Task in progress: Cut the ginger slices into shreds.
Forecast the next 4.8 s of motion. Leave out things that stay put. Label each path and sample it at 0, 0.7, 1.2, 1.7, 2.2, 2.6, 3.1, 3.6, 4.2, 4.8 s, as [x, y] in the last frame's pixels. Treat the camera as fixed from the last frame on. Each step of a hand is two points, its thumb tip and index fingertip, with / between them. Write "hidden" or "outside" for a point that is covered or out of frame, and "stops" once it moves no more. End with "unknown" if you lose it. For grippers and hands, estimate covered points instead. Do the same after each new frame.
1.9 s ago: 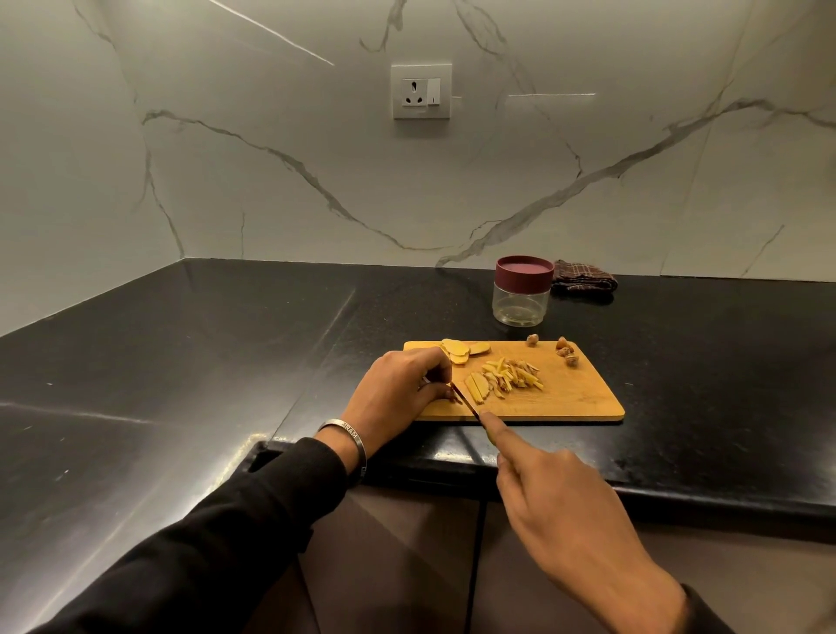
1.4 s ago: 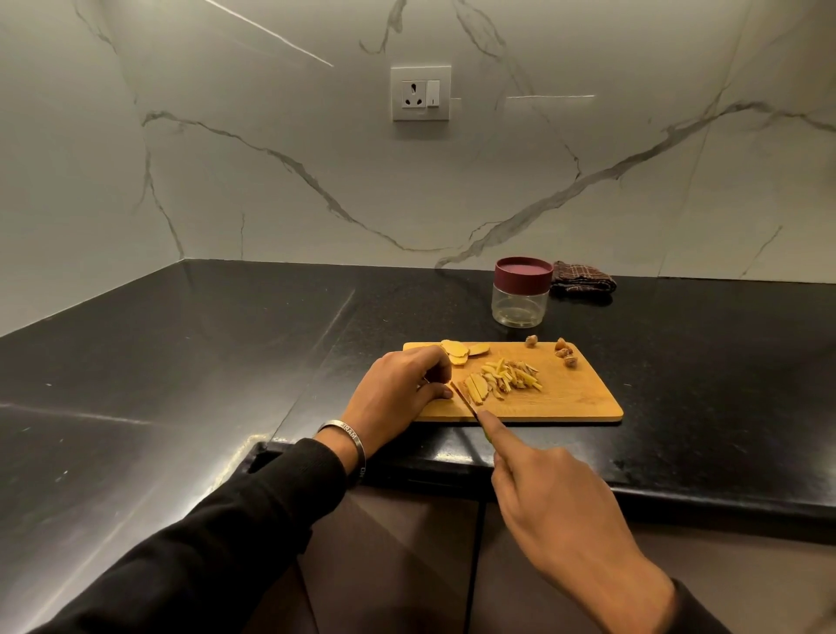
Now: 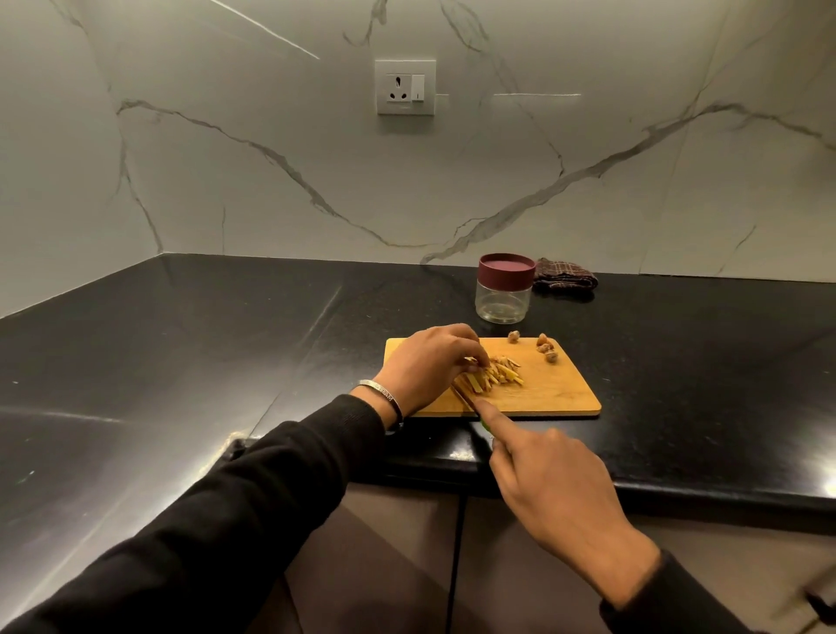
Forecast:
yellow ginger slice: hidden hidden [412, 350] [408, 345] [435, 373] [435, 393] stops
left hand: [477, 363]/[488, 360] [470, 354]/[481, 348] [411, 338]/[415, 333] [430, 354]/[428, 329] [446, 379]/[438, 359] [441, 394]/[440, 387] [440, 388]/[446, 383] [437, 386]/[442, 380] [432, 390]/[449, 377] [433, 390]/[435, 387]
right hand: [492, 425]/[479, 367] [488, 423]/[480, 367] [492, 412]/[482, 358] [492, 413]/[481, 360] [490, 413]/[481, 361] [483, 411]/[473, 359] [454, 406]/[448, 357] [481, 448]/[467, 385] [499, 458]/[476, 391] [485, 433]/[483, 370]

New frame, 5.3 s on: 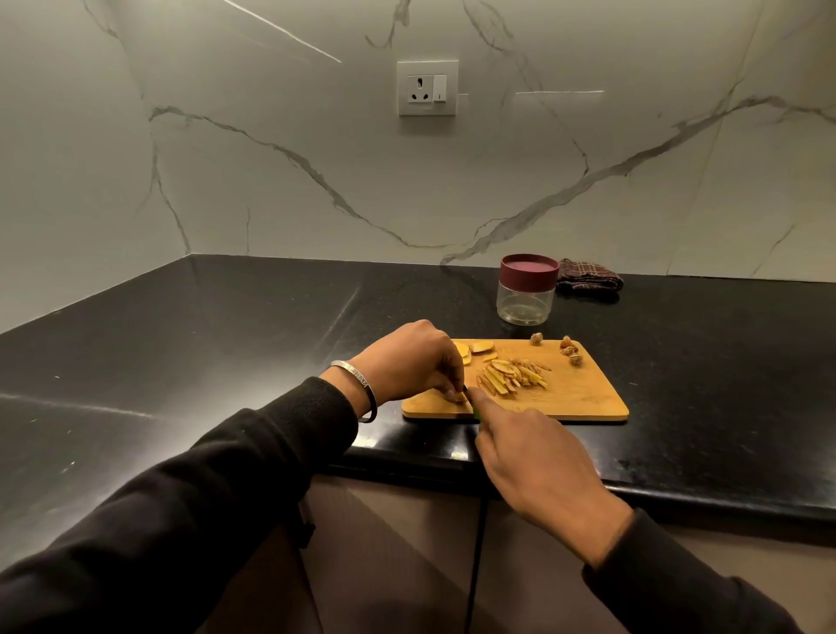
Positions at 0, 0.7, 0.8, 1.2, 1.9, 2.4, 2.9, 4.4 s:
small knife with green handle: [470, 401] [476, 413] [479, 415] [491, 402] [467, 405] [475, 410] [480, 412] [464, 403]
right hand: [473, 413]/[468, 363] [528, 464]/[499, 391] [529, 467]/[500, 394] [516, 449]/[510, 379] [473, 420]/[466, 367] [528, 459]/[492, 388] [519, 449]/[505, 383] [476, 428]/[468, 372]

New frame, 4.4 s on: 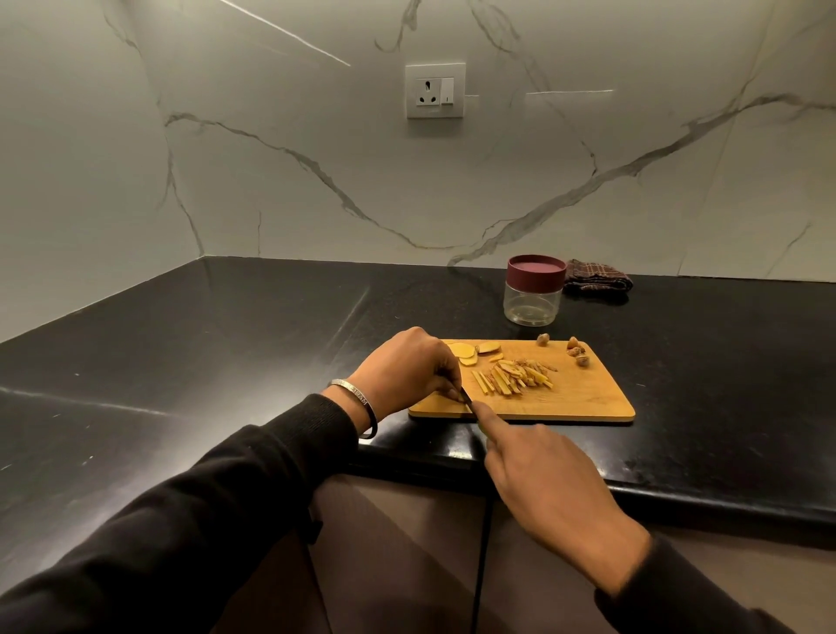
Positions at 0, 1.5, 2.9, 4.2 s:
small knife with green handle: [469, 403] [489, 412] [477, 417] [468, 400]
right hand: [481, 427]/[473, 371] [525, 447]/[516, 382] [535, 463]/[503, 391] [477, 408]/[462, 367]

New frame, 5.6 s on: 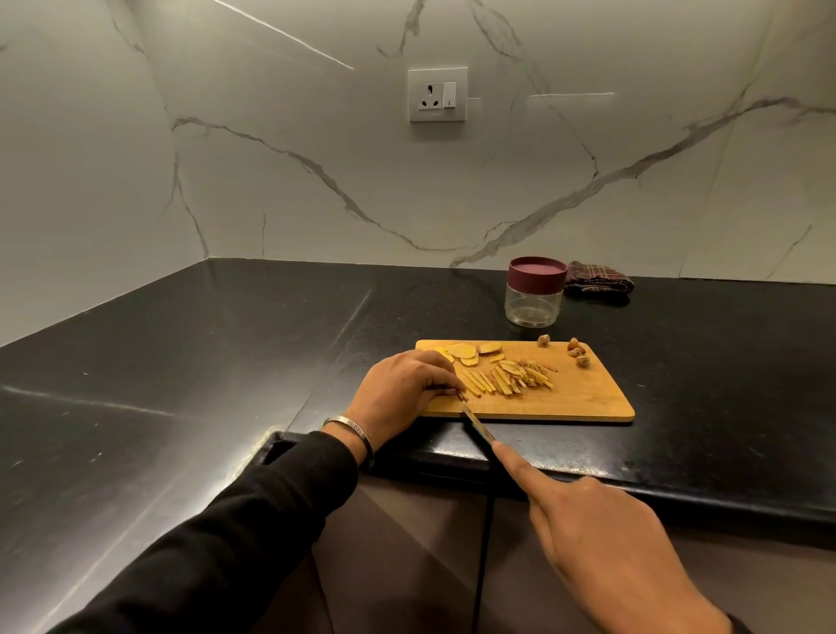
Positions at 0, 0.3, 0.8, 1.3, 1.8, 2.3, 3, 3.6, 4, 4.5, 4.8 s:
small knife with green handle: [479, 424] [478, 425] [478, 424] [464, 405] [471, 395] [484, 395] stops
yellow ginger slice: [460, 350] [460, 350] [460, 350] [460, 350] [460, 350] [460, 350] [456, 349] [446, 377] [451, 395] stops
left hand: [453, 384]/[465, 379] [453, 381]/[457, 378] [453, 385]/[469, 376] [434, 354]/[438, 351] [431, 349]/[433, 345] [433, 346]/[433, 340] [456, 350]/[456, 341] [452, 379]/[450, 370] [454, 390]/[459, 388] stops
right hand: [522, 480]/[492, 412] [521, 476]/[492, 411] [520, 474]/[491, 412] [495, 450]/[483, 385] [499, 419]/[484, 368] [513, 411]/[496, 362] [513, 411]/[498, 363] [513, 413]/[498, 363] [513, 412]/[500, 361] [503, 413]/[488, 365] [499, 413]/[488, 365]

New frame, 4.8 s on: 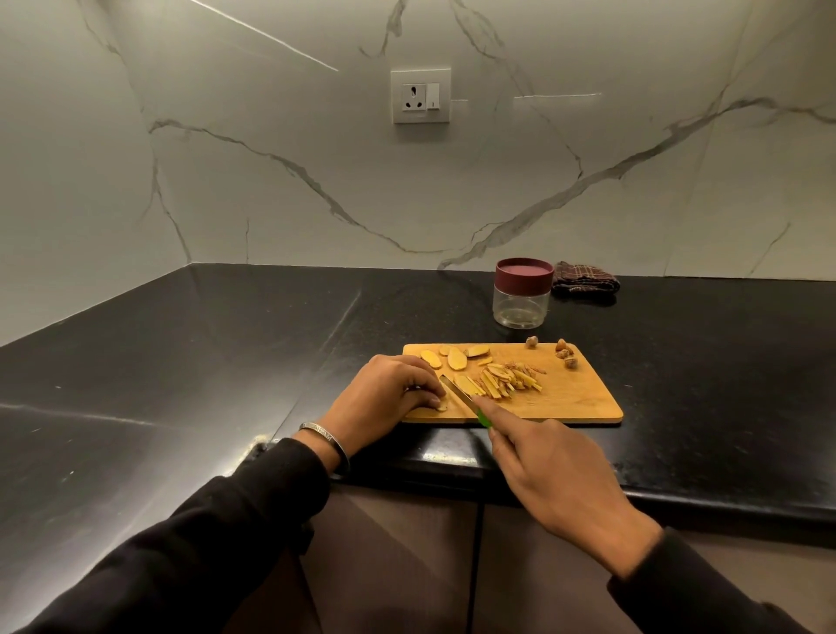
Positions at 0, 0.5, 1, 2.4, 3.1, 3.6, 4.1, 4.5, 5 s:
small knife with green handle: [466, 401] [469, 399] [466, 404] [475, 433] [477, 434] [475, 433] [474, 433] [475, 431] [476, 426]
left hand: [439, 396]/[445, 390] [436, 398]/[447, 389] [448, 398]/[454, 392] [443, 397]/[453, 382] [443, 396]/[457, 385] [442, 396]/[451, 382] [441, 395]/[444, 380] [440, 398]/[459, 377] [440, 400]/[461, 385]
right hand: [487, 418]/[475, 369] [489, 416]/[479, 368] [477, 416]/[466, 370] [510, 480]/[490, 414] [509, 477]/[489, 413] [508, 475]/[489, 410] [505, 473]/[486, 411] [504, 473]/[488, 408] [511, 464]/[493, 402]

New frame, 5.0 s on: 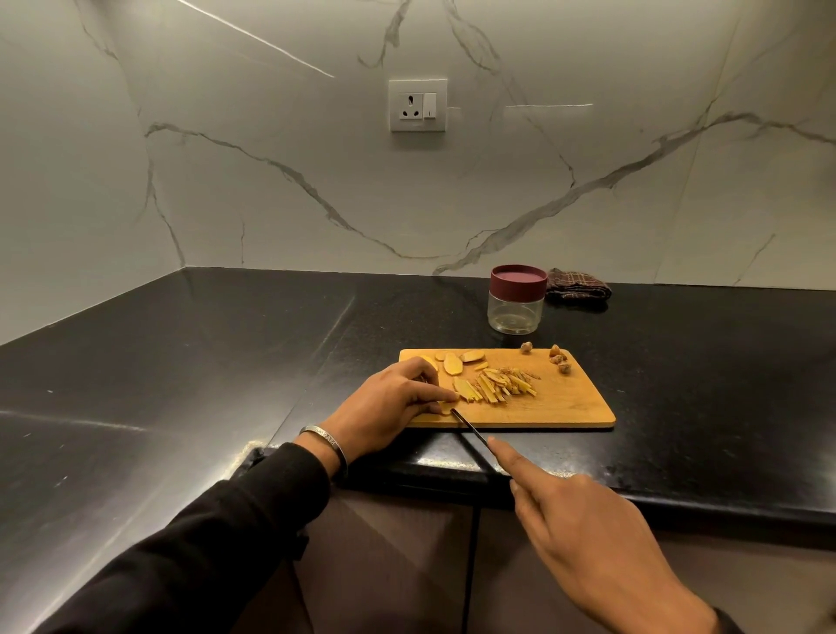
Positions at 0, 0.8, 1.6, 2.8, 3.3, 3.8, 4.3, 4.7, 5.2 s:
small knife with green handle: [473, 430] [465, 409] [477, 404] [463, 435] [468, 439] [469, 439] [457, 410] [449, 412] [458, 434]
left hand: [437, 404]/[457, 390] [439, 405]/[438, 401] [439, 405]/[437, 402] [436, 400]/[441, 394] [436, 398]/[445, 393] [437, 400]/[449, 395] [439, 401]/[438, 397] stops
right hand: [508, 468]/[490, 407] [492, 426]/[477, 374] [495, 427]/[487, 370] [500, 479]/[482, 410] [503, 479]/[482, 416] [500, 477]/[484, 412] [475, 435]/[467, 380] [456, 422]/[450, 375] [500, 489]/[476, 418]

